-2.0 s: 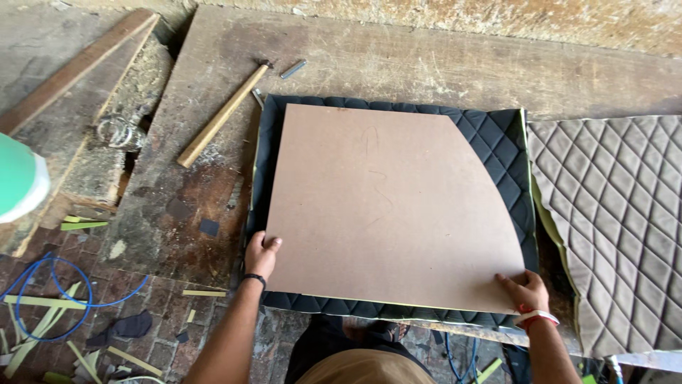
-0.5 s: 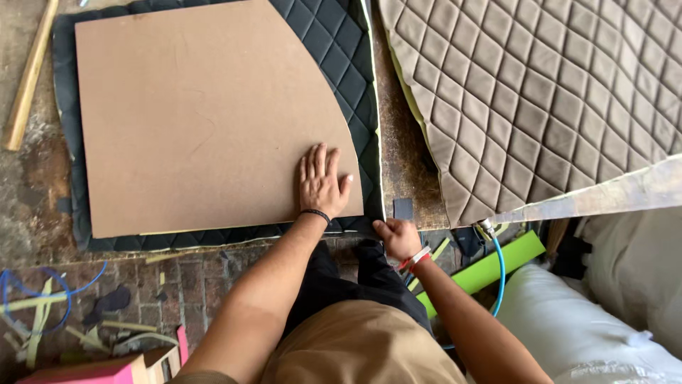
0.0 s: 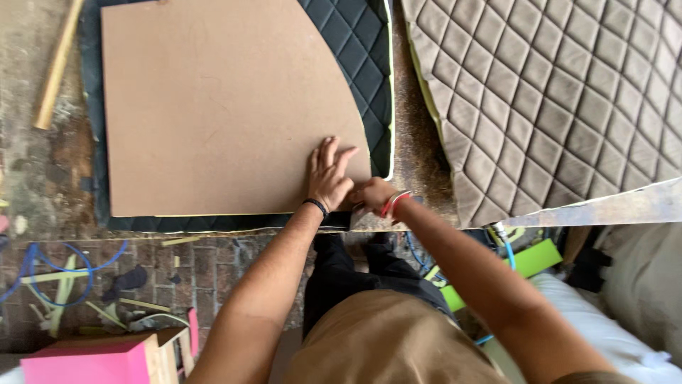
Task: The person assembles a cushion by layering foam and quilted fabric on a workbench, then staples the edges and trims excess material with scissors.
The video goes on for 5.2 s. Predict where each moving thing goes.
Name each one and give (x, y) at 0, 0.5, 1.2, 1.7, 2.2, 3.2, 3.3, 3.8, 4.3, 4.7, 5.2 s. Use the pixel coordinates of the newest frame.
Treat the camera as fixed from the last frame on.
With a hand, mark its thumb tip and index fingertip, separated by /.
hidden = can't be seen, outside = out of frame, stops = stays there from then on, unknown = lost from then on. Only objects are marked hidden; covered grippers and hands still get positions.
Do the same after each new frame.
quilted fabric with dark backing: (357, 53) (355, 57) (352, 43) (359, 53) (359, 53) (367, 25) (370, 25) (327, 8) outside outside outside
blue pneumatic staple gun: hidden hidden (452, 163) (386, 238) (389, 254) (272, 138) (267, 138) (232, 124) (192, 108) (212, 115) (236, 123)
left hand: (352, 184)/(353, 146) (367, 206)/(361, 145) (364, 191)/(364, 146) (374, 194)/(378, 161) (374, 196)/(386, 166) (148, 103)/(131, 89) (143, 88)/(125, 77) (153, 58)/(149, 60) (135, 24)/(165, 30) (169, 48)/(195, 48) (163, 36)/(156, 14)
right hand: (352, 193)/(351, 201) (364, 181)/(363, 190) (444, 185)/(472, 159) (380, 249)/(381, 256) (386, 258)/(388, 261) (292, 167)/(300, 131) (291, 169)/(294, 135) (128, 17)/(154, 37) (120, 5)/(133, 21) (109, 2)/(120, 16) (167, 30)/(174, 40)

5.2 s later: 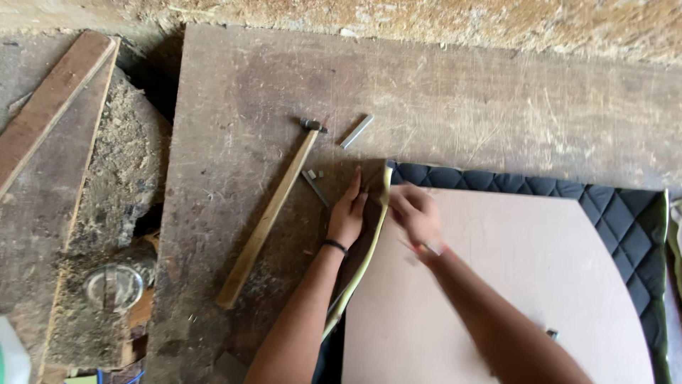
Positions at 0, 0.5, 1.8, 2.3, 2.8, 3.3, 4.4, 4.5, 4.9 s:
quilted fabric with dark backing: (634, 235) (636, 249) (637, 257) outside outside outside outside (589, 253) (632, 286)
blue pneumatic staple gun: (529, 367) (539, 369) (464, 290) outside outside outside outside outside (489, 327)
left hand: (364, 194)/(357, 167) (374, 189)/(374, 176) (354, 277)/(345, 250) (329, 375)/(320, 371) outside outside/(316, 371) (336, 350)/(323, 321) (342, 356)/(325, 326) (361, 378)/(340, 336)
right hand: (391, 203)/(392, 211) (505, 383)/(566, 350) (455, 291)/(474, 267) outside/(369, 375) outside/(345, 366) (319, 379)/(344, 372) (347, 374)/(356, 369) (391, 344)/(391, 337) (471, 308)/(499, 279)

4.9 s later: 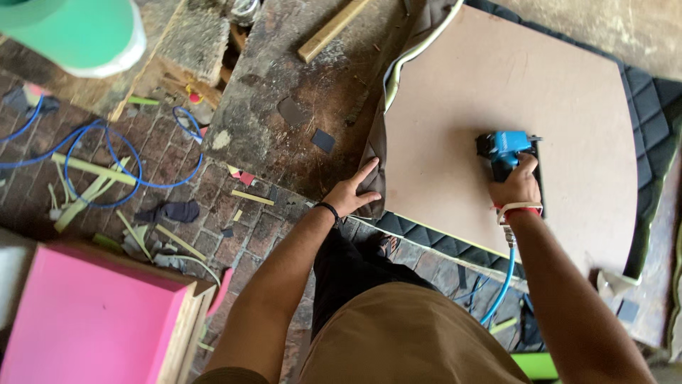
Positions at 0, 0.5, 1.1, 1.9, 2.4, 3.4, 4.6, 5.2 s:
brown board with curved edge: (511, 139) (511, 139) (502, 156) (483, 142) stops
quilted fabric with dark backing: (655, 123) (651, 122) (651, 126) (630, 134) (630, 134) (619, 153) (621, 163) (660, 137)
blue pneumatic staple gun: (511, 158) (398, 215) (472, 209) (499, 189) (499, 200) (486, 193) (492, 206) (606, 153)
left hand: (379, 199)/(374, 158) (387, 224)/(383, 169) (363, 224)/(359, 169) (507, 135)/(516, 119) (517, 43)/(516, 34) (534, 110)/(522, 113) (556, 123)/(542, 111) (564, 120)/(548, 100)
right hand: (490, 181)/(525, 161) (400, 235)/(408, 237) (454, 231)/(476, 210) (475, 224)/(481, 191) (520, 202)/(519, 185) (541, 117)/(531, 117) (477, 232)/(500, 199) (580, 162)/(593, 161)

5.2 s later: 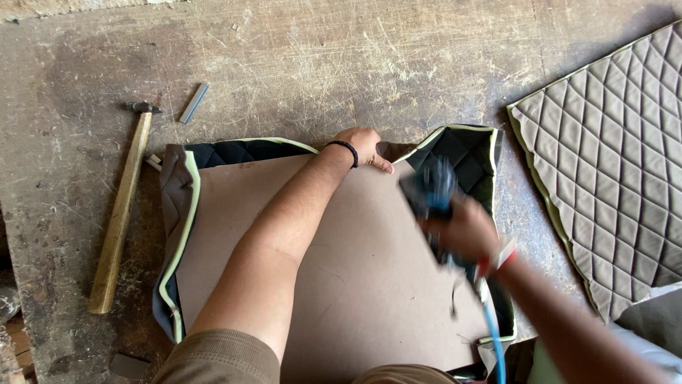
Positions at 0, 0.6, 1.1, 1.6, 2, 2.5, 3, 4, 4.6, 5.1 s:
quilted fabric with dark backing: (469, 165) (470, 139) (454, 162) (443, 154) stops
blue pneumatic staple gun: (437, 203) (414, 156) (452, 245) (419, 230) (356, 238) (334, 245) (318, 212) (327, 221) (347, 256) (373, 269)
strip of staples: (153, 163) (153, 163) (153, 163) (153, 163) (153, 163) (153, 163) (153, 163) (117, 196) (215, 226) (323, 259)
left hand: (391, 177)/(371, 151) (386, 181)/(378, 158) (389, 174)/(372, 135) (378, 238)/(362, 204) (326, 266)/(306, 240) (305, 281)/(276, 232) (271, 238)/(260, 232) (118, 186)/(108, 178) (109, 242)/(100, 233) (320, 241)/(308, 226)
right hand: (420, 227)/(432, 213) (403, 166)/(413, 174) (440, 252)/(448, 261) (411, 240)/(405, 229) (356, 248)/(332, 224) (332, 260)/(310, 235) (324, 216)/(309, 193) (334, 222)/(317, 204) (359, 258)/(336, 239) (385, 270)/(361, 250)

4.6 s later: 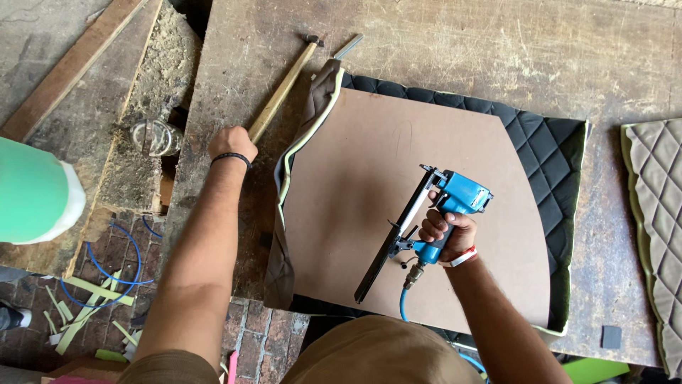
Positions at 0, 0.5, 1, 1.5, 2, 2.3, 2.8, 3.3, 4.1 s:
quilted fabric with dark backing: (552, 160) (552, 160) (552, 160) (552, 160) (552, 160) (552, 160) (552, 160) (538, 182) (558, 190)
blue pneumatic staple gun: (439, 211) (465, 223) (514, 228) (487, 206) (496, 191) (495, 196) (457, 222) (460, 234) (460, 234)
strip of staples: (344, 147) (431, 192) hidden hidden hidden hidden hidden hidden hidden
left hand: (250, 145)/(246, 137) (429, 181)/(423, 166) (441, 240)/(450, 227) (454, 176)/(450, 179) (450, 175)/(469, 187) (445, 192)/(449, 199) (427, 146)/(424, 144) (459, 123)/(452, 115) (488, 117)/(466, 131)
right hand: (450, 215)/(432, 196) (475, 228)/(457, 206) (519, 232)/(508, 207) (494, 208)/(481, 191) (506, 193)/(479, 176) (485, 203)/(478, 194) (447, 247)/(454, 212) (487, 125)/(483, 115) (477, 147)/(479, 144)

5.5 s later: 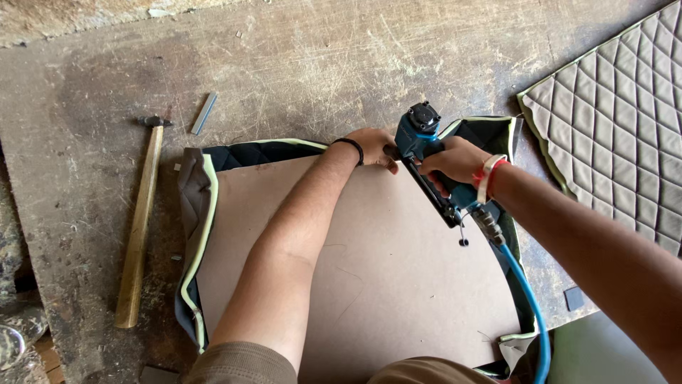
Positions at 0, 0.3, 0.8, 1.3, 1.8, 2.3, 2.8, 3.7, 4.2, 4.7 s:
quilted fabric with dark backing: (485, 139) (485, 134) (474, 176) (474, 176) (474, 176) (490, 183) (453, 175) (467, 204) (472, 220) (474, 222)
blue pneumatic staple gun: (435, 160) (426, 155) (441, 277) (540, 269) (551, 254) stops
large metal scissors: hidden hidden hidden hidden hidden hidden hidden (497, 375) outside (450, 383)
taupe quilted fabric panel: (613, 117) (613, 117) (613, 117) (613, 117) (613, 117) (600, 122) (587, 143) (574, 219) stops
left hand: (395, 176)/(397, 158) (393, 178)/(394, 152) (384, 228)/(372, 190) (375, 235)/(364, 206) (479, 285)/(473, 261) (502, 292)/(498, 278) (452, 297)/(441, 284) (460, 325)/(453, 330) stops
right hand: (421, 169)/(426, 176) (415, 168)/(425, 176) (432, 292)/(434, 285) (519, 288)/(539, 255) (657, 250)/(662, 240) (628, 202)/(631, 199) (615, 200)/(618, 211) outside outside outside

